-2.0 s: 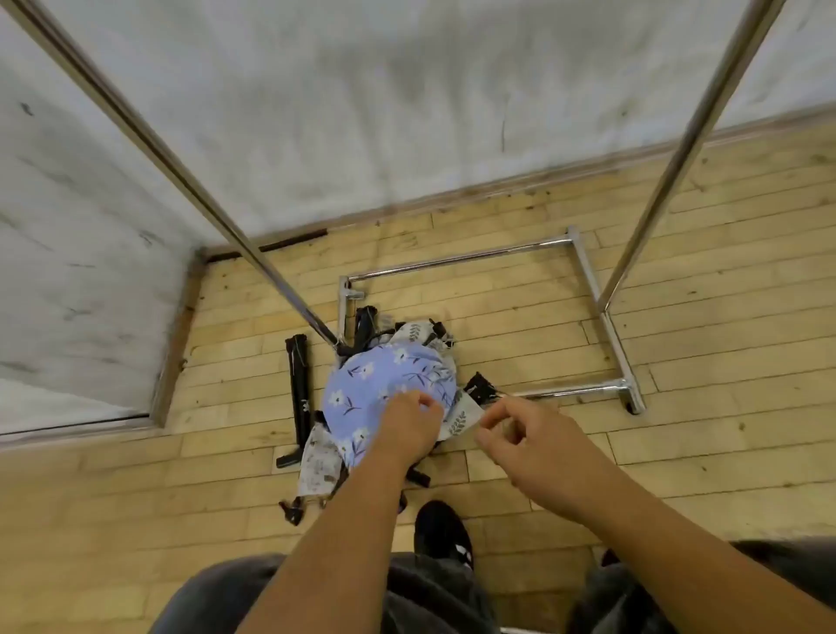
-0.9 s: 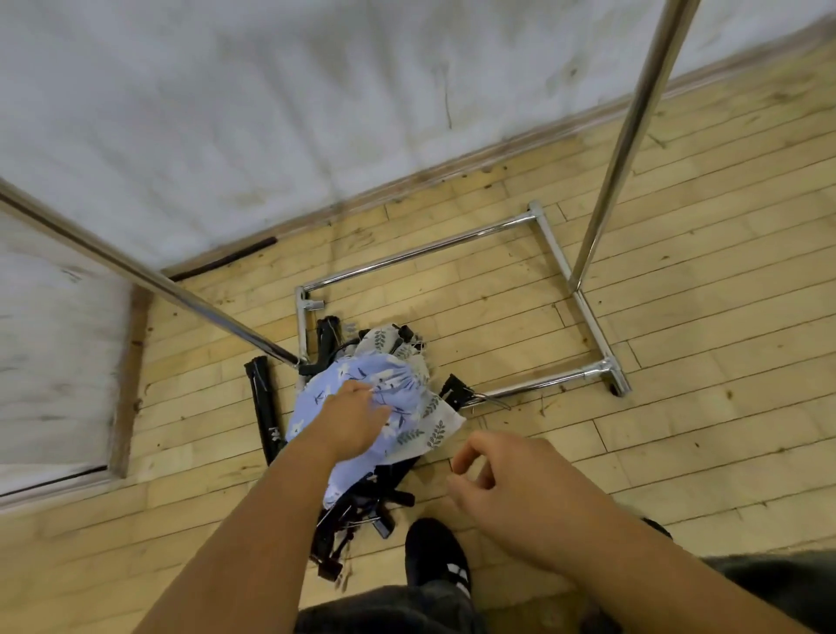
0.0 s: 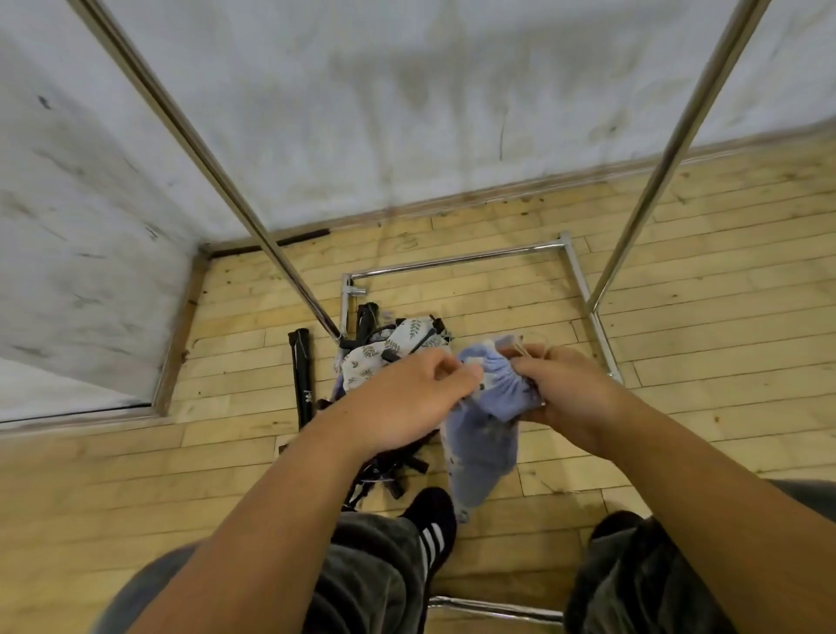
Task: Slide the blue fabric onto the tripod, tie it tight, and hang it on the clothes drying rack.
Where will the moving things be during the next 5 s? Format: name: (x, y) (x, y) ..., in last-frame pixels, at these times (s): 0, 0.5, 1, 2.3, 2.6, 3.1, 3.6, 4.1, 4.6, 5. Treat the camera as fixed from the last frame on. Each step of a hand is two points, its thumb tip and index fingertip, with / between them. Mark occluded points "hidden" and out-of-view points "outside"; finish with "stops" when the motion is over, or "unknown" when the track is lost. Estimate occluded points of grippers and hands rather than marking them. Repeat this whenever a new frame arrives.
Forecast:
blue floral drawstring pouch: (483, 418) (509, 421) (600, 387) (571, 358) (579, 365) (579, 358) (567, 361) (563, 369) (517, 383) (504, 391)
left hand: (483, 364)/(469, 383) (516, 354)/(506, 339) (592, 329)/(578, 338) (512, 297)/(504, 313) (538, 315)/(530, 303) (524, 302)/(569, 309) (515, 300)/(561, 309) (511, 331)/(523, 320) (488, 356)/(499, 337) (480, 371)/(493, 358)
right hand: (509, 367)/(490, 359) (513, 369)/(501, 347) (602, 352)/(588, 352) (639, 340)/(620, 320) (647, 330)/(648, 321) (647, 334)/(603, 303) (607, 369)/(584, 286) (634, 361)/(575, 336) (615, 356)/(591, 349) (594, 437)/(588, 435)

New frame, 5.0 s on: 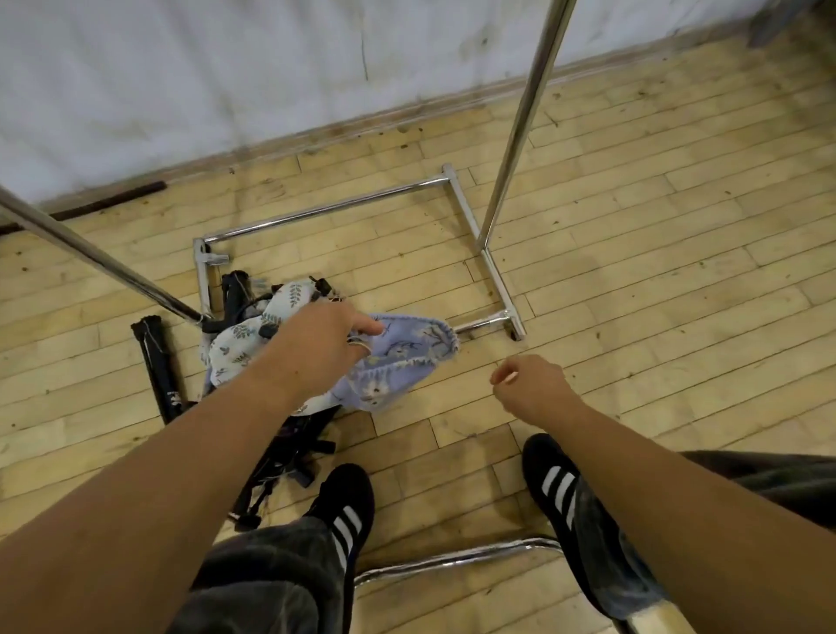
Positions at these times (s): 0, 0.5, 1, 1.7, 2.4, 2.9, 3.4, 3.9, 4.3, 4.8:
blue floral drawstring pouch: (396, 359) (382, 361) (386, 370) (387, 373) (389, 320) (433, 323) (424, 378) (431, 357) (422, 354) (427, 344)
small thin needle-like stick: hidden (455, 351) (455, 351) hidden hidden (486, 218) (489, 248) hidden hidden hidden
left hand: (364, 341)/(379, 323) (349, 344)/(366, 332) (356, 355)/(372, 341) (364, 366)/(376, 354) (362, 310)/(383, 296) (396, 305)/(419, 269) (408, 339)/(431, 294) (403, 346)/(432, 304) (394, 340)/(420, 303) (390, 336)/(411, 295)
right hand: (496, 386)/(491, 384) (462, 372)/(467, 370) (448, 355)/(458, 356) (451, 365)/(457, 368) (454, 312)/(466, 317) (476, 219)/(473, 242) (468, 265)/(461, 267) (438, 308)/(424, 313) (453, 309)/(433, 306) (456, 350)/(430, 275)

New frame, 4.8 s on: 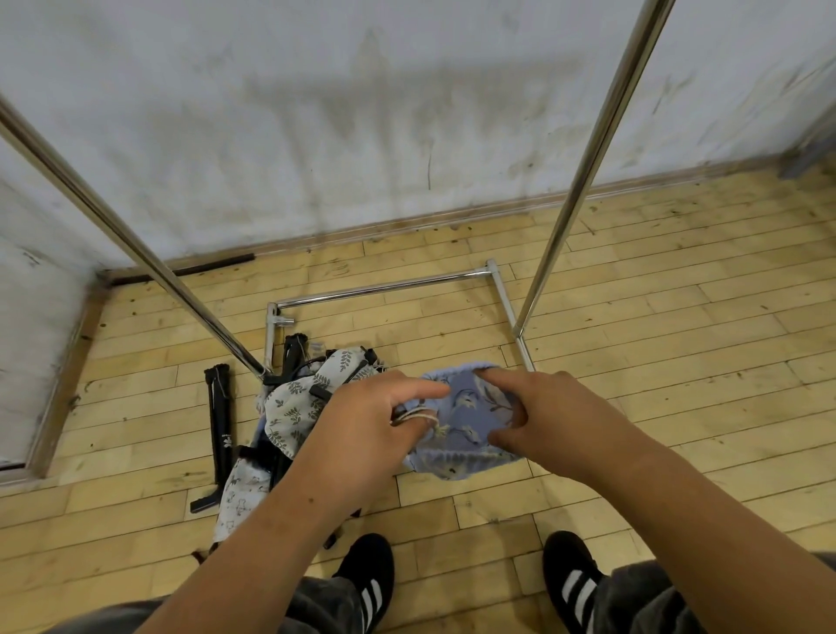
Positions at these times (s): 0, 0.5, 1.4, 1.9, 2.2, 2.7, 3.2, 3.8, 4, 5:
blue floral drawstring pouch: (460, 424) (456, 410) (277, 424) (171, 437) (162, 445) (137, 442) (157, 436) (210, 411) (262, 395) (423, 398)
black hand pump with hose (tripod): (304, 442) (304, 442) (304, 442) (304, 442) (304, 442) (291, 473) (306, 464) (367, 418) (405, 406) (560, 416)
left hand: (432, 413)/(451, 383) (412, 395)/(431, 367) (219, 390)/(237, 363) (121, 416)/(140, 390) (114, 436)/(128, 415) (107, 437)/(117, 418) (127, 435)/(139, 415) (188, 383)/(208, 362) (245, 362)/(266, 339) (407, 342)/(425, 337)
right hand: (484, 431)/(467, 366) (495, 408)/(462, 348) (336, 396)/(336, 389) (302, 410)/(289, 411) (295, 454)/(294, 444) (283, 466)/(283, 452) (279, 467)/(284, 459) (344, 423)/(340, 408) (381, 415)/(373, 395) (551, 447)/(573, 426)

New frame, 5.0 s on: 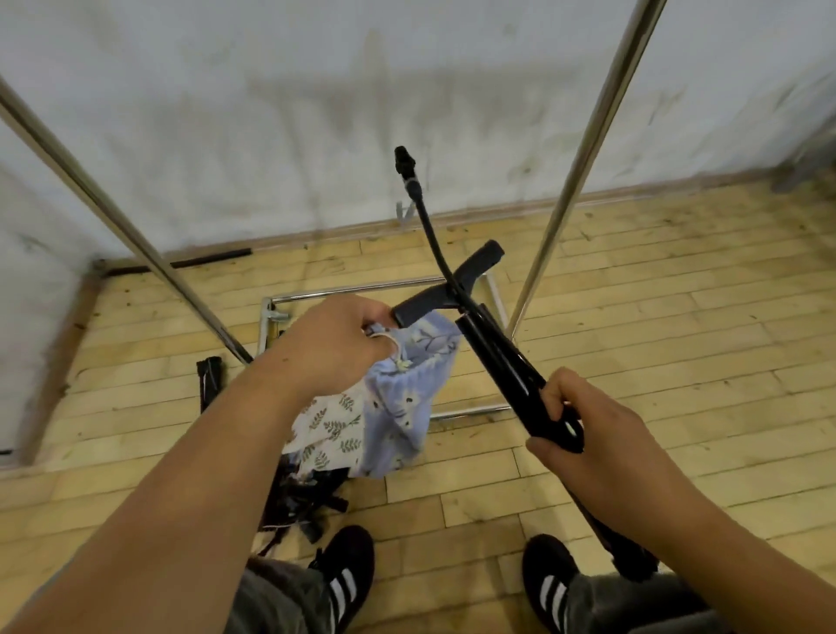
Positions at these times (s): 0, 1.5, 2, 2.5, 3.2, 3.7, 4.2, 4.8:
blue floral drawstring pouch: (408, 390) (411, 392) (415, 384) (427, 394) (447, 385) (456, 379) (451, 369) (439, 392)
black hand pump with hose (tripod): (542, 412) (516, 394) (548, 426) (502, 435) (494, 442) (488, 439) (503, 509) (503, 498)
left hand: (393, 334)/(412, 330) (398, 331)/(420, 305) (401, 323)/(434, 306) (447, 369)/(481, 344) (436, 370)/(493, 354) (439, 343)/(470, 334) (454, 394)/(475, 404) (430, 382)/(458, 352)
right hand: (532, 440)/(552, 419) (506, 403)/(491, 340) (524, 419)/(492, 348) (491, 448)/(469, 373) (478, 463)/(461, 376) (465, 468)/(480, 416) (453, 467)/(461, 431) (440, 463)/(447, 443)

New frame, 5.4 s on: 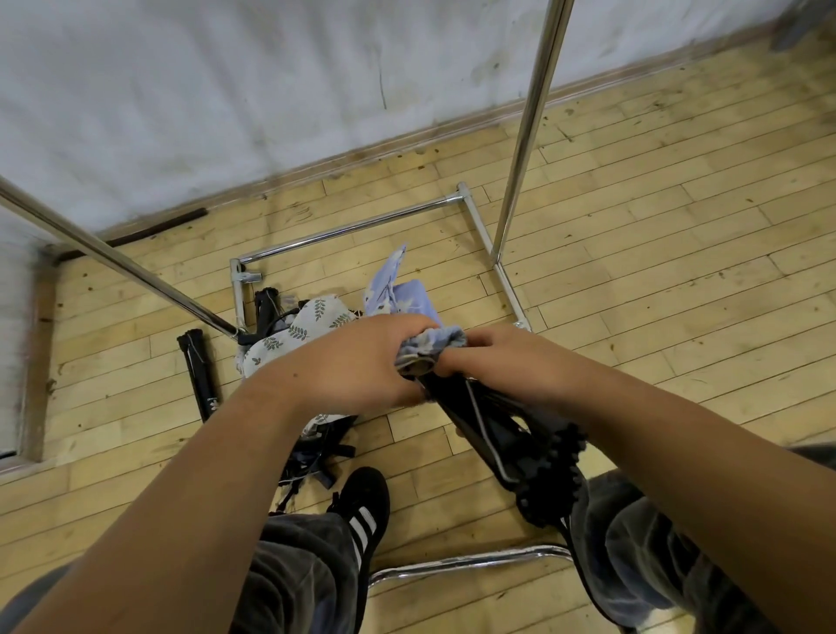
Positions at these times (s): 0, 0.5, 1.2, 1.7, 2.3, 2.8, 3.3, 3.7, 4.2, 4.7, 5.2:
blue floral drawstring pouch: (408, 314) (403, 319) (435, 361) (436, 344) (423, 352) (391, 342) (420, 361) (447, 365) (457, 351) (462, 340) (451, 352)
black hand pump with hose (tripod): (481, 418) (464, 326) (393, 249) (410, 299) (463, 299) (449, 325) (468, 312) (480, 317) (495, 309) (497, 313) (481, 324)
left hand: (440, 387)/(445, 366) (440, 365)/(438, 335) (453, 294)/(434, 277) (408, 332)/(397, 328) (398, 310)/(414, 302) (374, 260)/(370, 293) (431, 280)/(438, 301) (432, 329)/(449, 281) (447, 280)/(474, 274) (424, 254)/(442, 235) (396, 282)/(410, 252)
right hand: (435, 365)/(430, 370) (469, 316)/(440, 312) (443, 328)/(455, 340) (463, 299)/(468, 318) (433, 322)/(435, 291) (420, 353)/(417, 319) (455, 337)/(460, 330) (469, 341)/(492, 340) (472, 337)/(483, 315) (478, 335)/(508, 333) (474, 349)/(492, 346)

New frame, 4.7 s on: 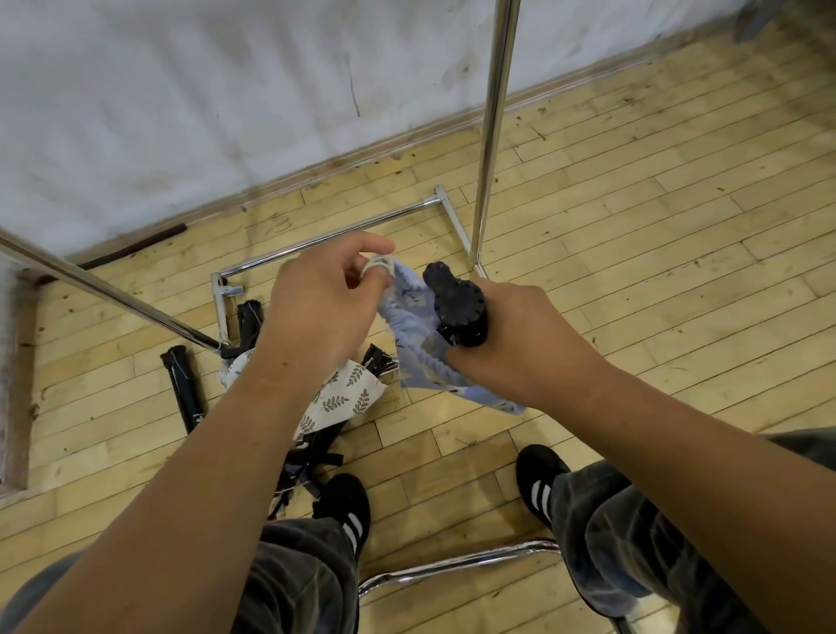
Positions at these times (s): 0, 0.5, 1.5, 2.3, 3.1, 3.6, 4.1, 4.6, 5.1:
blue floral drawstring pouch: (425, 342) (416, 354) (400, 346) (432, 376) (427, 390) (414, 362) (428, 361) (423, 357) (431, 349)
black hand pump with hose (tripod): (457, 314) (445, 326) (441, 326) (446, 332) (430, 339) (393, 314) (403, 313) (394, 314) (406, 319)
left hand: (383, 260)/(399, 240) (358, 288)/(371, 259) (325, 295)/(335, 265) (363, 248)/(373, 274) (443, 367)/(437, 318) (420, 338)/(403, 292) (427, 335)/(411, 306) (419, 331)/(401, 312) (414, 305)/(413, 298)
right hand: (441, 337)/(467, 333) (440, 350)/(455, 347) (448, 348)/(457, 343) (447, 353)/(458, 348) (439, 364)/(433, 342) (451, 316)/(452, 324) (415, 283)/(413, 300) (407, 284)/(387, 311) (412, 266)/(406, 295)

